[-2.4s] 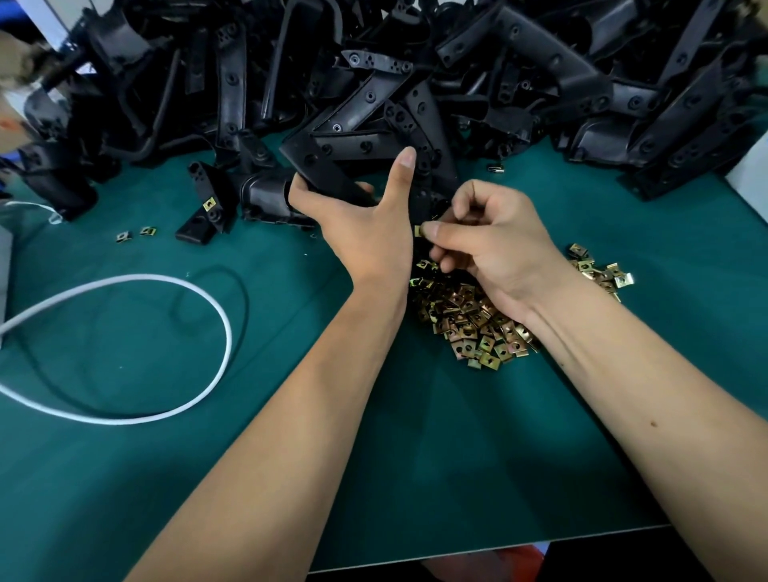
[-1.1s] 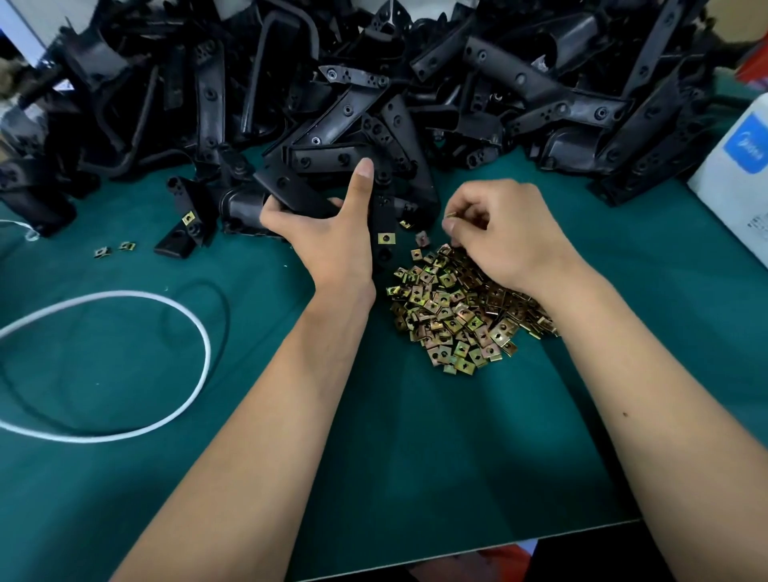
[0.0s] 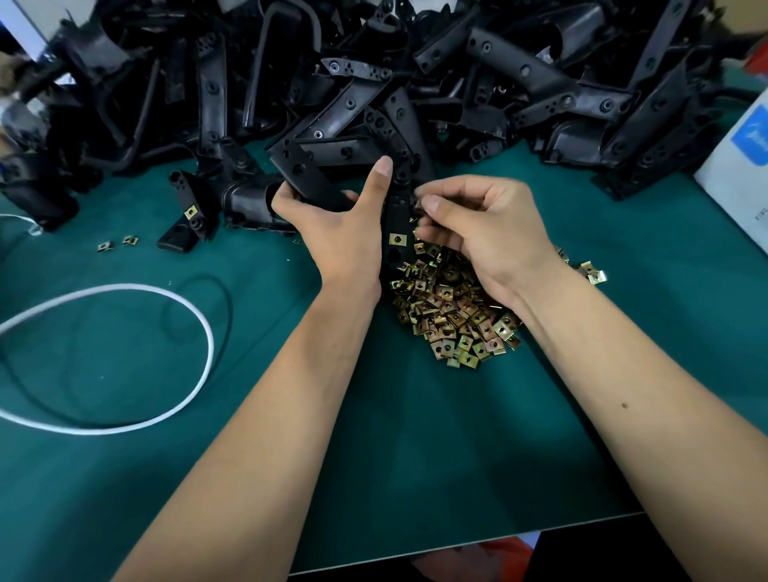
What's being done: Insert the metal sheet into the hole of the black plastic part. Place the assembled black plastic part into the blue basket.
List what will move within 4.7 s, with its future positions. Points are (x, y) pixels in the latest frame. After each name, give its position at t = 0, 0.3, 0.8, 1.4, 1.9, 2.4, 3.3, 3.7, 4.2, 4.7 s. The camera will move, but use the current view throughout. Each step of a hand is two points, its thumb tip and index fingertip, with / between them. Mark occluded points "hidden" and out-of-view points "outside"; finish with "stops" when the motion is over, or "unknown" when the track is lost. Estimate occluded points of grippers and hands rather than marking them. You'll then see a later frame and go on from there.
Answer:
black plastic bracket: (340, 202) (340, 202) (345, 203) (360, 196) (335, 207) (375, 194) outside outside hidden hidden
brass metal clip: (397, 240) (398, 241) (401, 244) (404, 256) (396, 239) hidden hidden hidden hidden hidden
brass metal clip: (419, 202) (417, 202) (416, 206) (415, 218) (396, 201) hidden hidden hidden hidden hidden
left hand: (384, 168)/(316, 183) (385, 167)/(317, 183) (390, 169)/(320, 181) (410, 181)/(338, 167) (374, 167)/(304, 184) (403, 179)/(316, 151) outside outside outside (365, 182)/(368, 180)
right hand: (425, 207)/(419, 197) (424, 206)/(426, 202) (416, 212)/(428, 199) (417, 222)/(435, 191) (411, 214)/(412, 249) (433, 192)/(419, 190) outside outside outside (414, 220)/(408, 199)

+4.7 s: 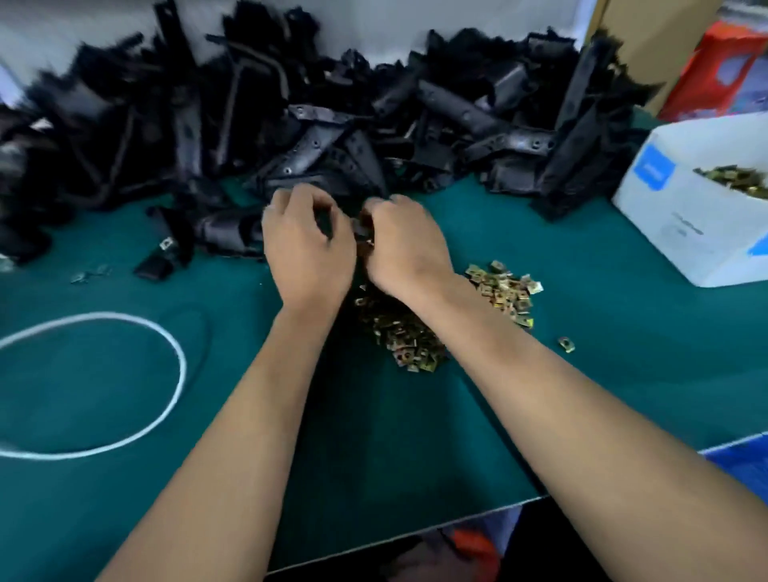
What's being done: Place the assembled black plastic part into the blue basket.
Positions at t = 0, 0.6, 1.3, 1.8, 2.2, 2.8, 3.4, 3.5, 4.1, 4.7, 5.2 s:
black plastic bracket: (366, 168) (365, 177) (343, 173) (280, 227) (291, 227) (286, 229) (283, 227) (285, 228) (294, 219) (293, 221) (280, 224)
brass metal clip: hidden hidden hidden hidden (378, 230) (344, 233) (337, 236) (336, 236) (344, 241) (344, 245) (335, 241)
left hand: (327, 212)/(330, 210) (297, 226)/(292, 219) (326, 187)/(357, 196) (318, 214)/(311, 199) (321, 214)/(326, 206) (311, 207)/(343, 209) (311, 200)/(336, 214) (311, 200)/(334, 214) (329, 205)/(339, 222) (321, 207)/(314, 215) (310, 204)/(318, 218)
right hand: (374, 244)/(368, 226) (357, 235)/(372, 207) (352, 190)/(356, 172) (376, 238)/(380, 228) (385, 224)/(368, 225) (347, 239)/(350, 230) (340, 241)/(353, 229) (340, 241)/(353, 228) (351, 219)/(366, 204) (373, 256)/(385, 249) (374, 235)/(376, 236)

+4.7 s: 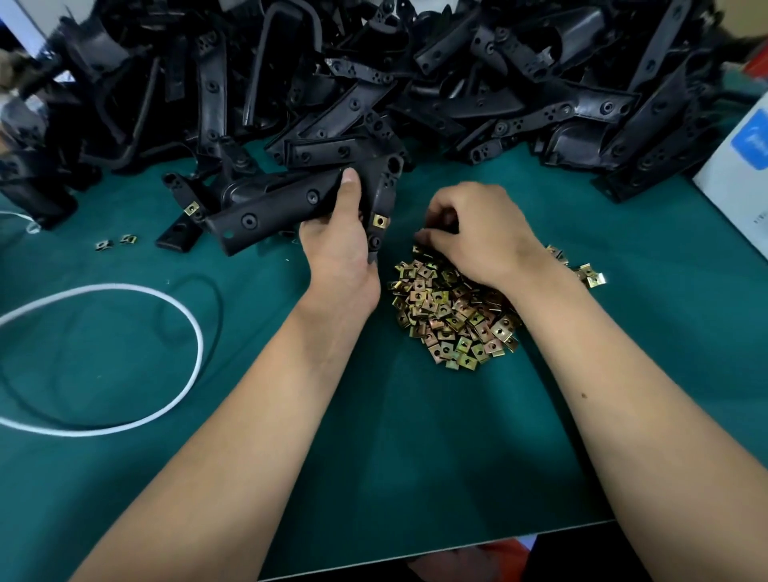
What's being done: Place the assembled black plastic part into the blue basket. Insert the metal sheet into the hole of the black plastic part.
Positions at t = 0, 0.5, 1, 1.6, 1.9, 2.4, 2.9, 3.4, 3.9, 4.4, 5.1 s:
black plastic bracket: (326, 192) (312, 194) (324, 190) (332, 191) (337, 194) (342, 183) (339, 181) (341, 179) (491, 149) outside outside
left hand: (358, 176)/(349, 186) (345, 173)/(352, 189) (359, 173)/(363, 185) (370, 171)/(374, 186) (383, 177)/(377, 192) (382, 160)/(408, 201) (381, 164)/(393, 200) (385, 166)/(399, 205) (488, 119)/(489, 134) outside outside
right hand: (411, 234)/(425, 227) (415, 211)/(417, 212) (412, 195)/(409, 182) (410, 193)/(414, 182) (409, 194)/(429, 175) (410, 181)/(430, 158) (407, 187)/(420, 160) (414, 188)/(424, 161) (528, 168)/(549, 142) outside outside

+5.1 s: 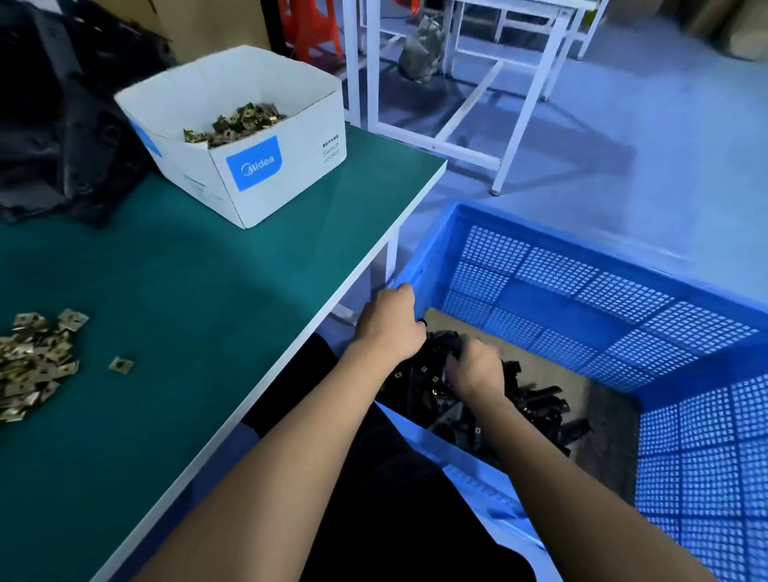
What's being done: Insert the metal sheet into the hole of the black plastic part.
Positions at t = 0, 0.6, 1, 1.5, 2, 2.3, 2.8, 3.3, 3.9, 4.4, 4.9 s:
left hand: (418, 320)/(407, 305) (164, 187)/(164, 187) outside outside outside outside outside outside outside outside outside
right hand: (455, 357)/(455, 355) (206, 215)/(214, 221) outside outside outside outside outside outside outside outside outside

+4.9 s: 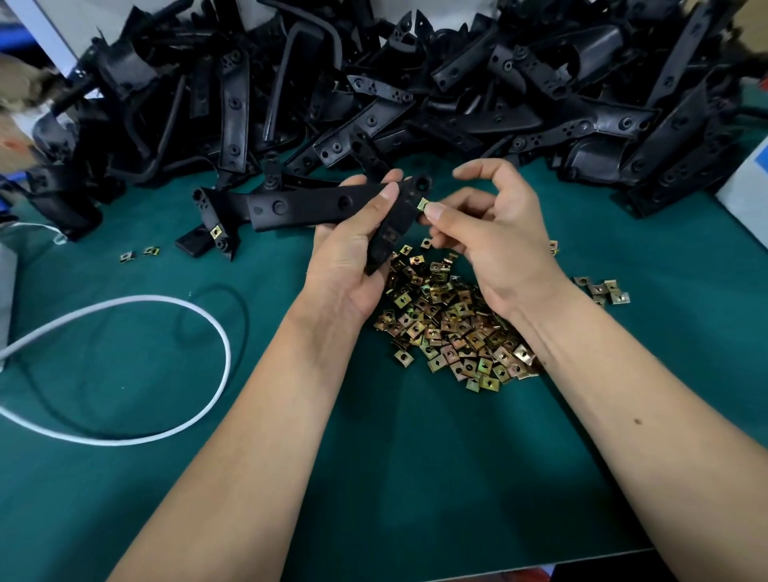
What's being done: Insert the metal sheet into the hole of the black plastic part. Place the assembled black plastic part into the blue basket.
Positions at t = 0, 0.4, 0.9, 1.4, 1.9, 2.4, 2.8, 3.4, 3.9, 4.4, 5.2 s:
black plastic bracket: (350, 204) (355, 201) (307, 196) (331, 196) (344, 203) (356, 209) (358, 209) (363, 208) (742, 121) outside outside
brass metal clip: (424, 205) (426, 205) (360, 188) (385, 190) (399, 182) (417, 190) (420, 187) hidden hidden hidden hidden
left hand: (397, 194)/(372, 182) (411, 201)/(385, 181) (343, 195)/(328, 191) (371, 203)/(374, 196) (386, 206)/(396, 202) (402, 211)/(418, 207) (406, 210)/(418, 206) (414, 220)/(422, 210) (677, 215)/(659, 151) outside outside
right hand: (429, 211)/(453, 181) (432, 211)/(454, 185) (435, 243)/(426, 230) (424, 256)/(426, 246) (415, 231)/(416, 219) (412, 237)/(426, 216) (418, 230)/(432, 194) (412, 195)/(412, 199) (723, 156)/(750, 171) outside outside

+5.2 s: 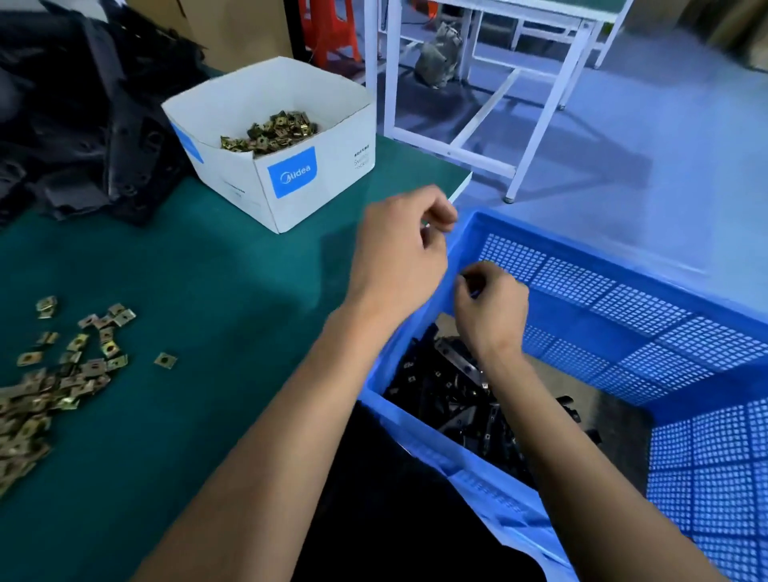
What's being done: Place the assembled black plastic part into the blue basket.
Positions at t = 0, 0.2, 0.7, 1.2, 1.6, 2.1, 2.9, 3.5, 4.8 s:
left hand: (421, 236)/(452, 227) (254, 206)/(285, 173) outside outside outside outside outside outside outside
right hand: (463, 280)/(457, 282) (285, 242)/(280, 233) outside outside outside outside outside outside outside

